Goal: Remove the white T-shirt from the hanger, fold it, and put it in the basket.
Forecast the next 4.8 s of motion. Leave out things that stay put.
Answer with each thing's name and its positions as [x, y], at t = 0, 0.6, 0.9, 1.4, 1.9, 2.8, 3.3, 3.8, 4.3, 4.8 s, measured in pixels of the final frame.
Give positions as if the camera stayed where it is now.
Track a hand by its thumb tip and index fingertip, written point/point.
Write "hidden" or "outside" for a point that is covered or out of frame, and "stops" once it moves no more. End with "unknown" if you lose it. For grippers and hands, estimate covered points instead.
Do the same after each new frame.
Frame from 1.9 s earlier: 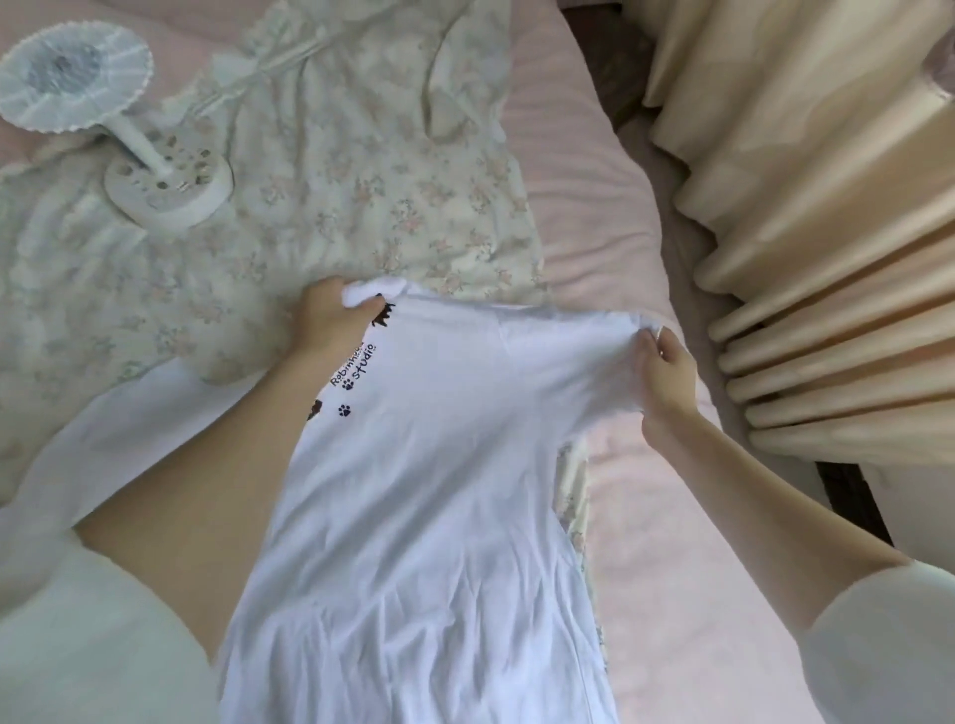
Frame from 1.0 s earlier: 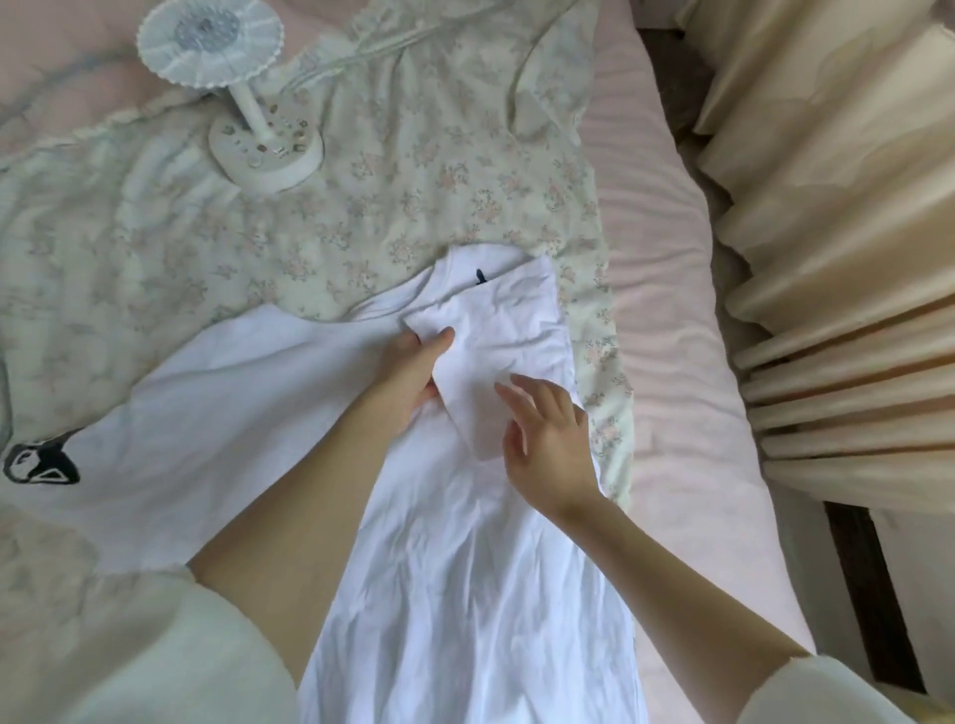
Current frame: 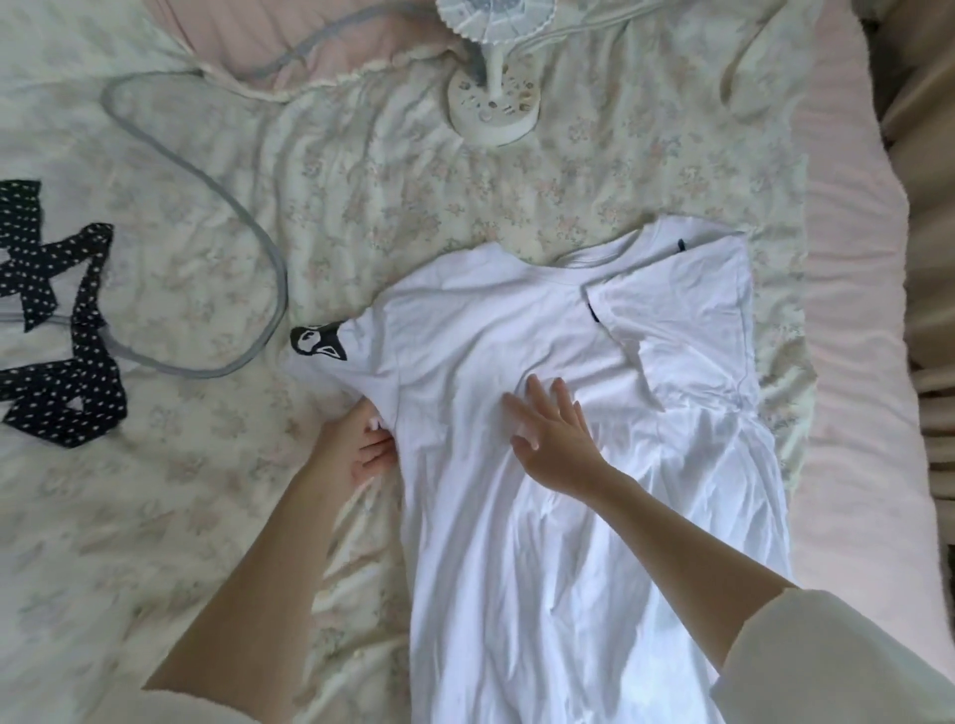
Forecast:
white T-shirt with black cat print: [575, 485] [572, 498] [596, 484] [608, 462] [604, 426] [638, 511] [622, 540] [613, 514] [611, 510] [644, 387]
left hand: [385, 404]/[389, 415] [305, 377]/[297, 367] [498, 347]/[509, 333] [471, 281]/[463, 275] [516, 303]/[475, 254] [503, 385]/[560, 341] [520, 368]/[502, 374] [459, 322]/[469, 332] [524, 379]/[507, 330] [539, 224]/[522, 196]
right hand: [515, 432]/[505, 386] [531, 408]/[517, 386] [609, 348]/[572, 358] [609, 351]/[605, 352] [667, 289]/[699, 202] [796, 386]/[790, 361] [772, 443]/[755, 428] [768, 356]/[766, 353] [729, 368]/[726, 341] [867, 253]/[865, 234]

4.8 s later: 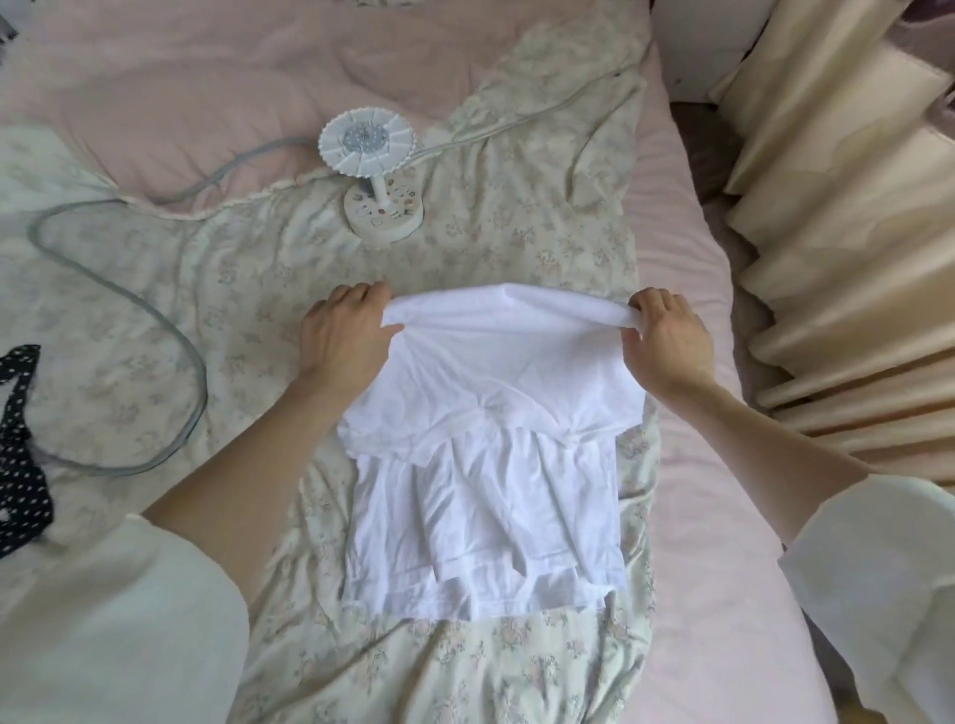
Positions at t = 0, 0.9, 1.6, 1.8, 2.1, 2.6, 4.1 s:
white T-shirt with black cat print: [492, 440] [493, 521] [490, 515] [488, 515] [488, 513] [494, 515] [538, 553]
left hand: [393, 323]/[376, 305] [388, 446]/[368, 432] [329, 440]/[338, 451] [424, 443]/[418, 405] [424, 489]/[417, 449] [428, 468]/[426, 429] [499, 551]/[467, 542]
right hand: [637, 320]/[636, 306] [615, 473]/[615, 447] [640, 449]/[645, 434] [550, 452]/[546, 415] [538, 488]/[531, 450] [577, 567]/[567, 602] [588, 581]/[589, 584]

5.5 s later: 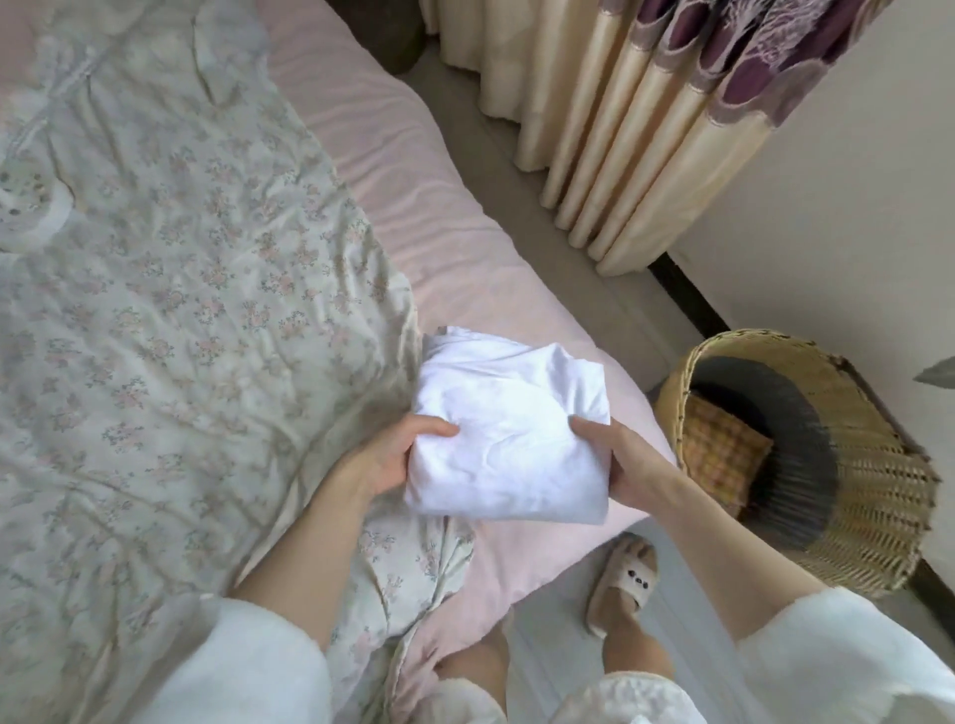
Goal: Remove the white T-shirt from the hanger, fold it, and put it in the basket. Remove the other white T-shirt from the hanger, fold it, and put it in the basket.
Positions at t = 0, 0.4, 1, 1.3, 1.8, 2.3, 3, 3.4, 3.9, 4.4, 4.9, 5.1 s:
white T-shirt with black cat print: [510, 430] [771, 455] [720, 444] [712, 439] [701, 441] [740, 468] stops
left hand: [467, 430]/[469, 431] [730, 405]/[720, 404] [691, 420]/[672, 400] [702, 439]/[698, 424] [694, 438]/[696, 413] [816, 460]/[805, 432] unknown
right hand: [563, 417]/[548, 413] [824, 458]/[809, 449] [753, 465]/[769, 458] [726, 452]/[723, 434] [705, 445]/[715, 424] [825, 476]/[805, 473] unknown

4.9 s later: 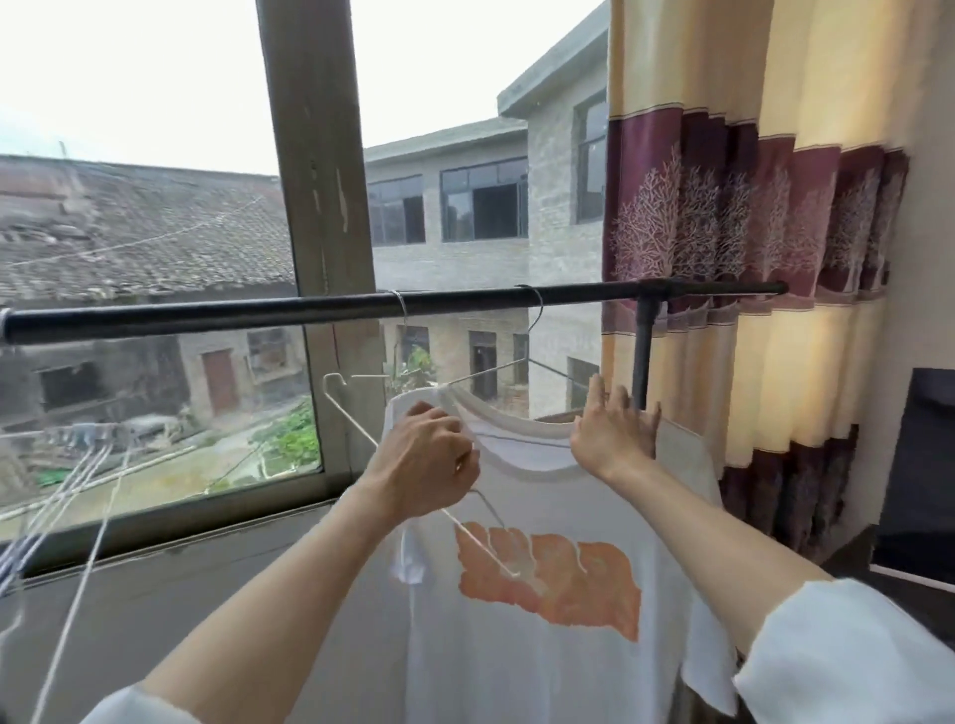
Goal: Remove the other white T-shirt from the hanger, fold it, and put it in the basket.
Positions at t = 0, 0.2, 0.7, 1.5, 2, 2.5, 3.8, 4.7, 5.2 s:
white T-shirt with orange print: [552, 582] [528, 577] [472, 581] [562, 592] [568, 613] [595, 658] outside hidden hidden
white wire hanger: [410, 455] [347, 488] [228, 505] [311, 490] [311, 490] [311, 490] [311, 490] hidden hidden
white wire hanger: [530, 403] [514, 402] [487, 421] [534, 402] [595, 416] [592, 330] [410, 534] hidden hidden
left hand: [472, 447]/[444, 479] [387, 471]/[358, 506] [322, 485]/[299, 483] [542, 391]/[520, 388] [564, 354]/[576, 389] [549, 440]/[551, 441] outside unknown
right hand: [586, 418]/[602, 373] [576, 409]/[573, 393] [496, 424]/[489, 430] [595, 458]/[638, 496] [619, 544]/[639, 558] [653, 461]/[662, 490] outside unknown

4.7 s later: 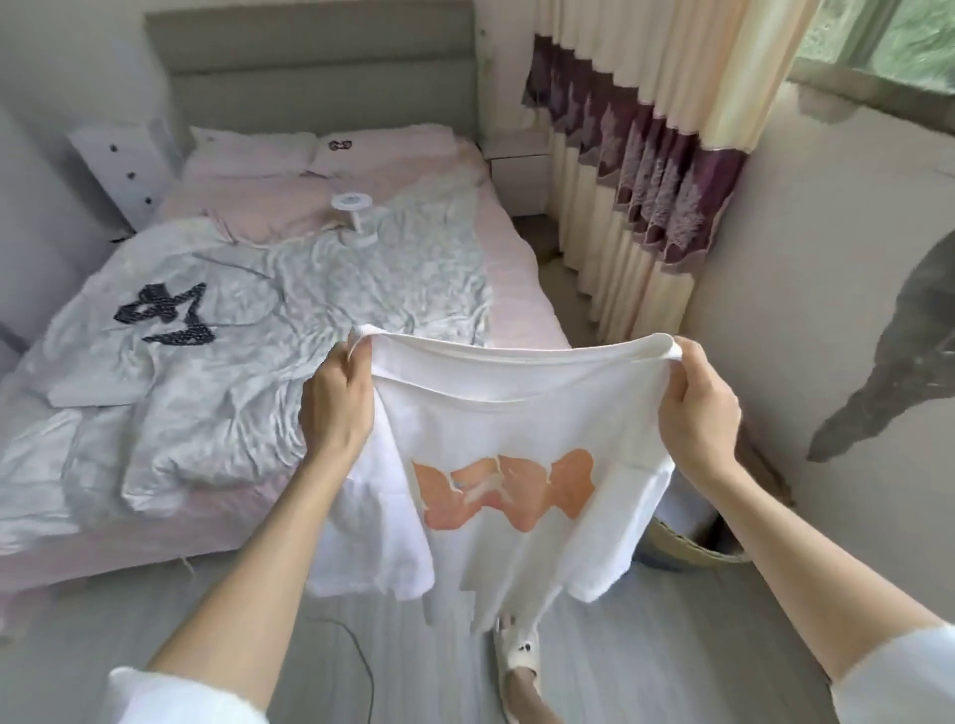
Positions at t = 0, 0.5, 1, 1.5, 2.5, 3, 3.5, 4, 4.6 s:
white T-shirt with orange print: [500, 478] [428, 267] [400, 249] [422, 324] [450, 306] [459, 304] [441, 308] [422, 312] [414, 333]
left hand: [352, 330]/[363, 361] [354, 226]/[341, 245] [337, 181]/[321, 185] [424, 289]/[421, 287] [477, 275]/[477, 268] [481, 267]/[479, 268] [487, 296]/[484, 296] [418, 273]/[435, 287] [371, 301]/[363, 296]
right hand: [689, 371]/[663, 341] [529, 198]/[519, 190] [456, 163]/[460, 148] [494, 302]/[498, 316] [514, 291]/[526, 301] [544, 289]/[545, 297] [523, 282]/[523, 280] [452, 273]/[446, 280] [418, 319]/[422, 307]

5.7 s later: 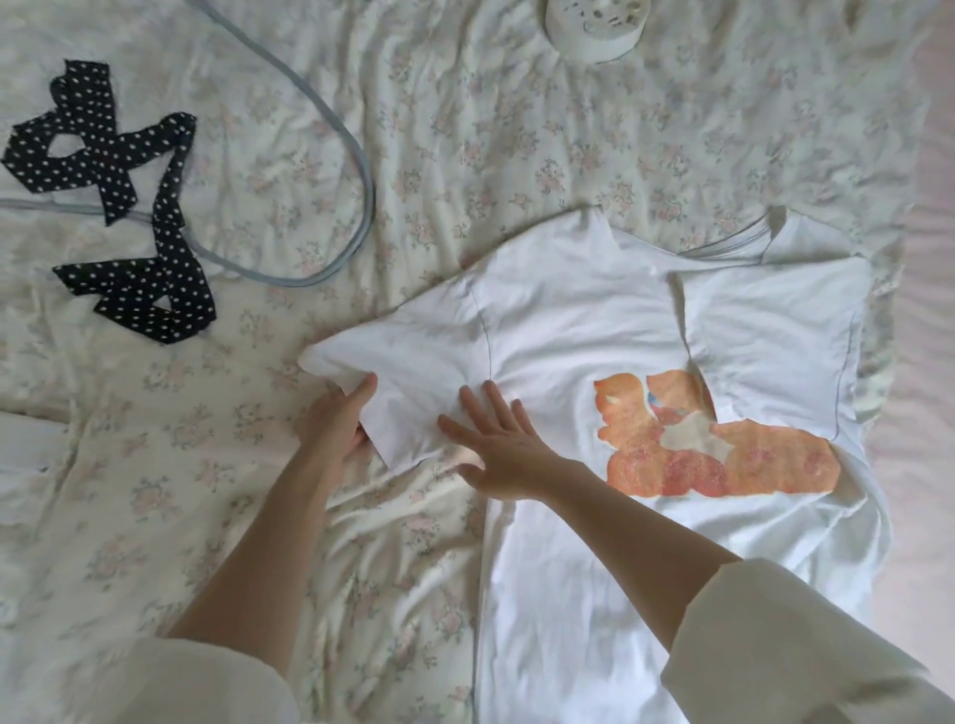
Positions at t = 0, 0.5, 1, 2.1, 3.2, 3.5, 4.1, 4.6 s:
white T-shirt with orange print: [664, 470] [672, 468] [684, 449] [725, 372] [680, 511] [688, 508] [676, 492] [685, 475]
left hand: [375, 370]/[372, 386] [486, 290]/[486, 273] [573, 277]/[566, 261] [638, 128]/[603, 124] [615, 526]/[577, 521] [567, 332]/[538, 305] [524, 296]/[520, 305] [566, 290]/[551, 269]
right hand: [460, 458]/[441, 412] [610, 322]/[566, 350] [700, 343]/[698, 346] [928, 139]/outside [858, 539]/[788, 508] [863, 376]/[872, 345] [859, 331]/[850, 328] [862, 312]/[854, 295]

